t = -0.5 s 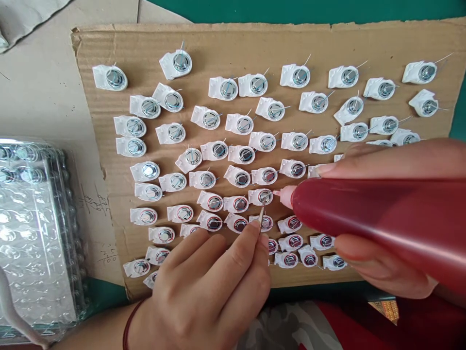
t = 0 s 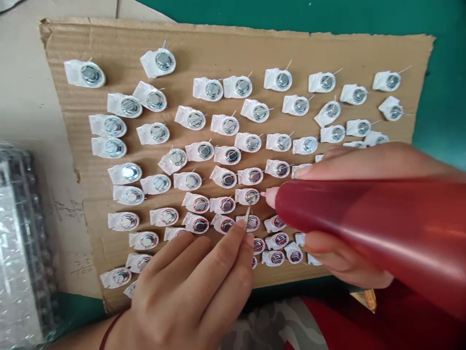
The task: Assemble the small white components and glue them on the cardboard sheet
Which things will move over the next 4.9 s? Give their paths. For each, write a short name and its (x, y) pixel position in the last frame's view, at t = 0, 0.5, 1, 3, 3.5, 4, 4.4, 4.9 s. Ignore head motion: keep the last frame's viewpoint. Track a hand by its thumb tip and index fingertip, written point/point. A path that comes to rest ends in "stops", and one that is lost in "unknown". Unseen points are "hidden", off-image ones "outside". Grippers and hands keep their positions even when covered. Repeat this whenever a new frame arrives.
metal tweezers: (243, 243) (241, 248) (236, 274) hidden hidden (201, 201) (218, 184) (215, 171)

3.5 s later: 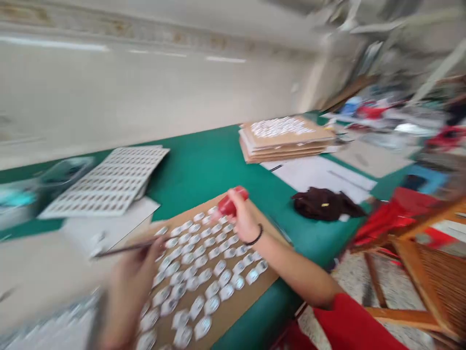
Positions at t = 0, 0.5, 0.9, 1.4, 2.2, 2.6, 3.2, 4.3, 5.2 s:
red glue squeeze bottle: (231, 202) (230, 224) (222, 233) (220, 249) (218, 249) (217, 248) (220, 244) stops
metal tweezers: hidden (181, 256) (187, 254) (186, 250) (184, 247) (182, 246) stops
right hand: (233, 192)/(231, 205) (226, 222)/(224, 227) (214, 233)/(217, 237) (207, 262)/(212, 251) (205, 262)/(211, 252) (203, 260)/(211, 253) (206, 261)/(212, 249) (203, 260)/(212, 245) (205, 255)/(212, 244)

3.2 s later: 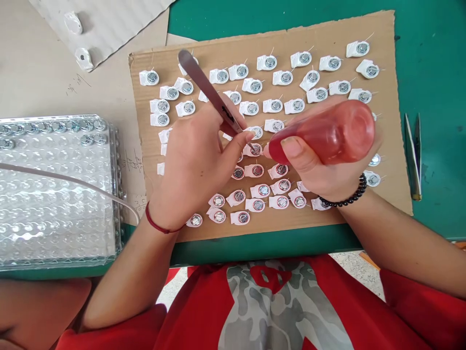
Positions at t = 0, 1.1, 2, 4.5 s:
red glue squeeze bottle: (323, 134) (329, 131) (331, 127) hidden
metal tweezers: (214, 97) (213, 96) (211, 92) (227, 144)
left hand: (246, 135)/(242, 129) (248, 135)/(241, 129) (252, 136)/(242, 132) (267, 140)/(266, 136)
right hand: (269, 153)/(286, 134) (272, 151)/(295, 126) (276, 143)/(292, 124) unknown

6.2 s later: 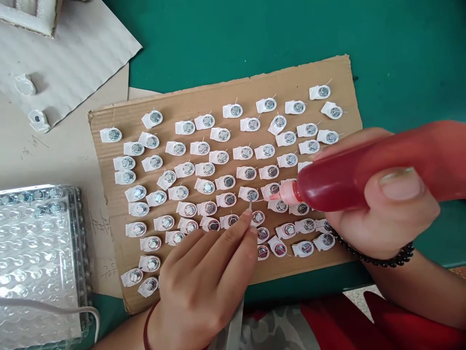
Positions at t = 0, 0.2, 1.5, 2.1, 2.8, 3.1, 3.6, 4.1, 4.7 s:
red glue squeeze bottle: (379, 170) (372, 170) (312, 198) (318, 201) (329, 208) (335, 200) (320, 228) (323, 219) (327, 216)
metal tweezers: (240, 282) (239, 280) (245, 282) (243, 286) (241, 286) (210, 274) (198, 228) (196, 229) (195, 232)
left hand: (247, 249)/(254, 240) (247, 248)/(255, 239) (254, 250)/(258, 242) (251, 246)/(256, 244) (248, 244)/(255, 242) (235, 233)/(245, 233) (233, 215)/(230, 217) (232, 213)/(231, 215) (232, 217)/(233, 219)
right hand: (370, 171)/(318, 171) (352, 176)/(314, 164) (271, 208)/(279, 181) (272, 211)/(283, 179) (278, 207)/(289, 191) (298, 202)/(312, 218) (272, 229)/(277, 211) (271, 217)/(277, 208) (272, 215)/(281, 199)

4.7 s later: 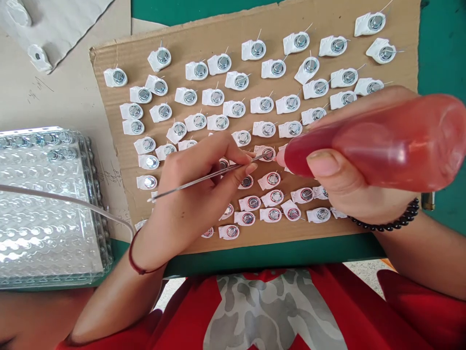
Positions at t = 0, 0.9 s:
right hand: (298, 153)/(307, 141) (309, 149)/(314, 140)

